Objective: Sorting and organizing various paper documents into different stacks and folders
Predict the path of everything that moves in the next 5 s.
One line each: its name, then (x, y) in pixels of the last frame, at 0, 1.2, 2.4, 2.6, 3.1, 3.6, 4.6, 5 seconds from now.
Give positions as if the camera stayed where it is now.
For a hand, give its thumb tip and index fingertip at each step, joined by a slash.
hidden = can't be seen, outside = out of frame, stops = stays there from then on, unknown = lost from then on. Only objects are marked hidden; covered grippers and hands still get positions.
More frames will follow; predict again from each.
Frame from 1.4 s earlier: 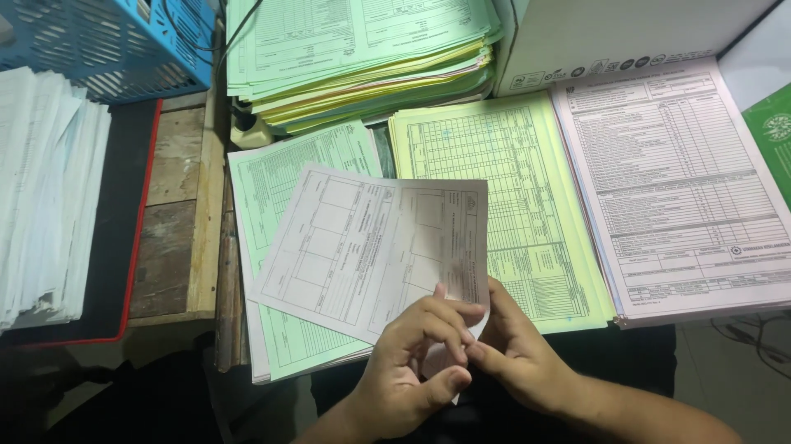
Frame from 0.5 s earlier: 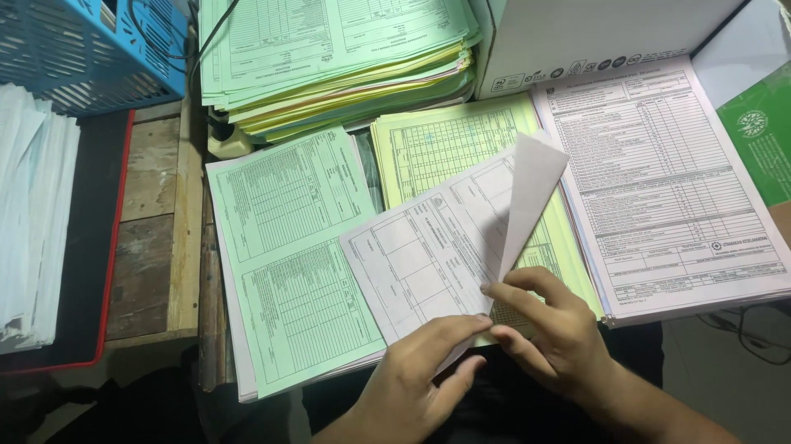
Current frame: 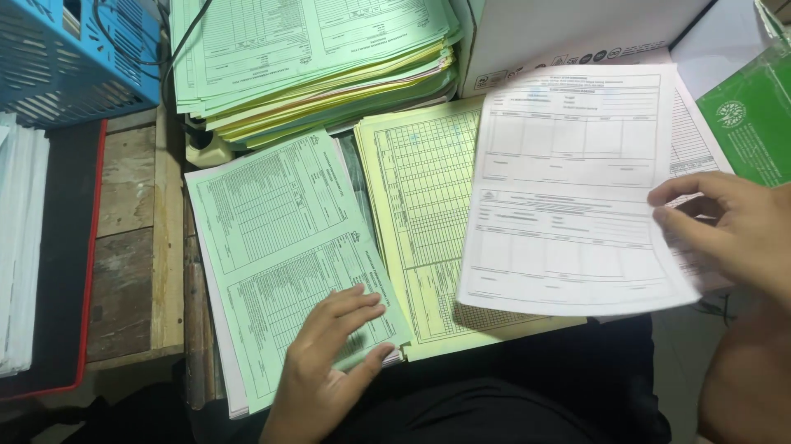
pink form with two box tables: (575, 191) (615, 173) stops
green printed form: (294, 257) (297, 246) (421, 114) (329, 27) (348, 47) (299, 22) stops
pink form with blue grid: hidden hidden (250, 269) (250, 269) (250, 269) (250, 269) (268, 254) (359, 264)
left hand: (392, 352)/(386, 310) (344, 349)/(343, 323) (304, 317)/(269, 282) (314, 308)/(290, 273) (328, 308)/(319, 291) (336, 314)/(322, 293) (330, 341)/(329, 323) (431, 387)/(436, 376)
right hand: (664, 208)/(658, 202) (589, 251)/(579, 206) (449, 153)/(420, 149) (402, 70)/(370, 51) (366, 103)/(379, 99) (328, 149)/(301, 95) (495, 314)/(463, 278) (468, 312)/(442, 299)

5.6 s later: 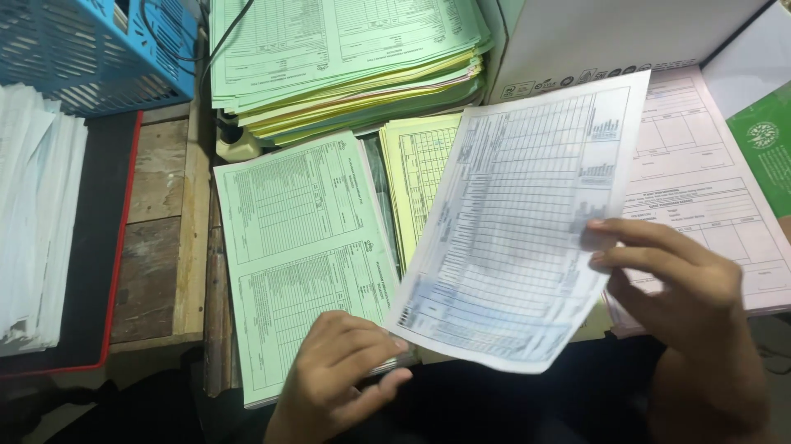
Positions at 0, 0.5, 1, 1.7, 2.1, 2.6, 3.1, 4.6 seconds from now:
pink form with blue grid: (525, 228) (661, 206) (649, 194) (659, 189) stops
green printed form: (307, 257) (307, 257) (307, 257) (307, 257) (303, 253) (395, 252) (371, 198) (340, 24)
left hand: (411, 373)/(402, 351) (393, 334)/(389, 307) (390, 329)/(385, 310) (372, 384)/(372, 328) (349, 351)/(349, 330) (419, 395)/(425, 403) (319, 390)/(316, 365) (370, 327)/(348, 298)
right hand: (595, 268)/(600, 261) (708, 193)/(711, 165) (661, 235)/(666, 214) (627, 245)/(625, 217) (622, 242)/(622, 216) (508, 292)/(469, 259) (444, 198)/(421, 181) (413, 222)/(383, 148)

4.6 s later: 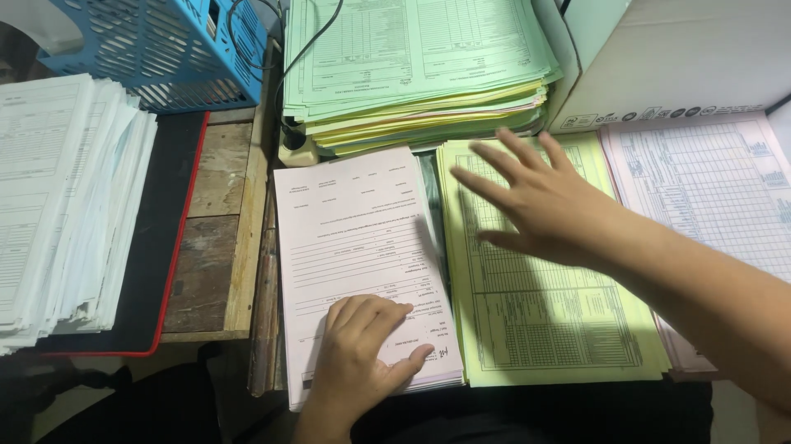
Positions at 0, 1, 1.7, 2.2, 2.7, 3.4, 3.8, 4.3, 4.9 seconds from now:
pink lined form with black title bar: (365, 265) (389, 269) (513, 281) (647, 249) (730, 241) (752, 231) stops
left hand: (432, 347)/(410, 314) (395, 378)/(411, 351) (541, 413)/(545, 400) (464, 354)/(473, 346) (471, 353)/(471, 335) (476, 354)/(474, 334) (476, 368)/(472, 339) (415, 384)/(434, 351) (398, 334)/(396, 320)
right hand: (478, 245)/(455, 170) (567, 363)/(543, 343) (580, 395)/(556, 377) outside outside (742, 296)/(731, 273) (739, 282)/(730, 268) (726, 278)/(724, 261) (710, 268)/(713, 256)

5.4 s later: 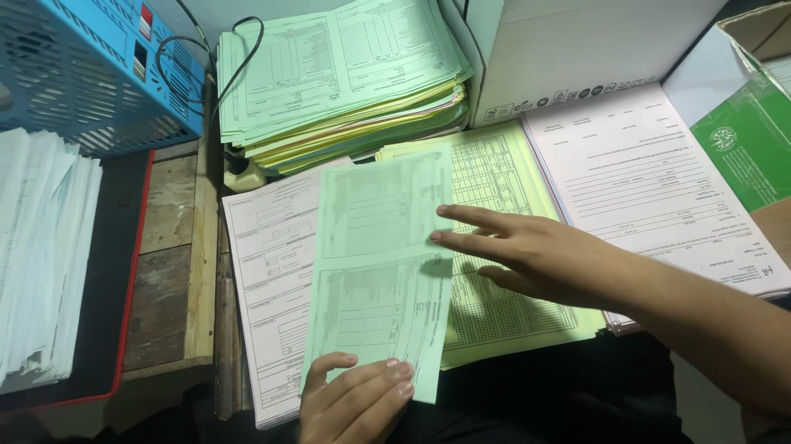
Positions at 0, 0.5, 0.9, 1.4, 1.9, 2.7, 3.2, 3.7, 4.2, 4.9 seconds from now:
green printed form: (381, 265) (387, 200) (374, 98) (373, 80) (349, 68) (342, 70) stops
pink form with ruled sections: (282, 284) (282, 284) (282, 284) (282, 284) (282, 284) (282, 284) (315, 260) (410, 230) (444, 238) (471, 215)
left hand: (408, 381)/(412, 388) (326, 379)/(292, 305) (374, 332)/(356, 284) (388, 327)/(373, 295) (391, 324)/(377, 305) (398, 396)/(390, 318) (376, 366)/(365, 342) (434, 350)/(444, 337) (474, 354)/(468, 340) (459, 343)/(459, 330)
right hand: (493, 273)/(434, 240) (443, 183)/(426, 159) (409, 128)/(390, 107) (401, 112)/(398, 103) (365, 133)/(347, 82) (469, 343)/(418, 304) (506, 347)/(476, 314) (483, 363)/(453, 333) (491, 350)/(478, 337) (502, 333)/(481, 319)

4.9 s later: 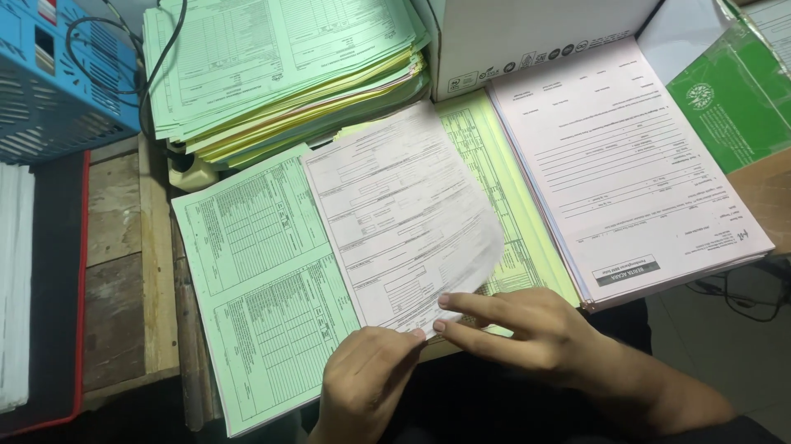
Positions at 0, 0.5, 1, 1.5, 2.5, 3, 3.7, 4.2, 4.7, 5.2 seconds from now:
pink form with ruled sections: (402, 228) (536, 220) (626, 165) (617, 163) stops
green printed form: (272, 277) (272, 277) (272, 277) (272, 277) (273, 271) (311, 264) (330, 77) (294, 57) (279, 47) (279, 47)
left hand: (422, 347)/(420, 334) (356, 344)/(343, 326) (355, 332)/(345, 310) (357, 393)/(336, 332) (326, 374)/(301, 349) (369, 405)/(379, 396) (273, 338)/(257, 322) (268, 336)/(274, 326) (282, 336)/(291, 327) (331, 322)/(321, 306)
right hand: (465, 335)/(442, 322) (646, 255)/(629, 241) (732, 254)/(719, 225) (648, 271)/(661, 240) (539, 266)/(530, 241) (514, 237)/(390, 234) (370, 91)/(310, 79) (336, 123)/(285, 92) (293, 106)/(255, 62) (458, 251)/(422, 232)

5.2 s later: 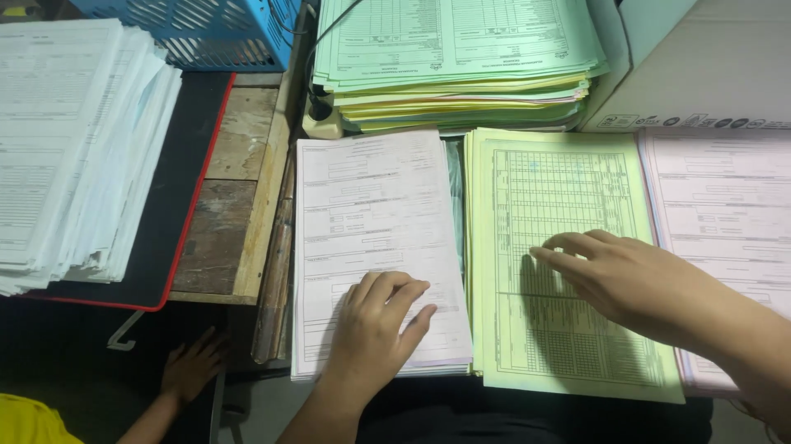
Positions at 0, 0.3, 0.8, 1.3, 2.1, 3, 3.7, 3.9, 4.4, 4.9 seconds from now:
left hand: (430, 306)/(425, 288) (430, 319)/(430, 294) (514, 352)/(496, 274) (511, 352)/(494, 274) (511, 352)/(492, 275) (510, 349)/(497, 270) (511, 349)/(499, 270) (512, 347)/(501, 271) (467, 381)/(458, 311) (506, 406)/(499, 303)
right hand: (569, 282)/(533, 252) (606, 324)/(573, 282) (569, 344)/(550, 283) (521, 329)/(503, 255) (563, 263)/(538, 225) (530, 374)/(508, 297) (593, 365)/(554, 309) (647, 340)/(644, 287) (690, 325)/(690, 290) (573, 331)/(585, 227)

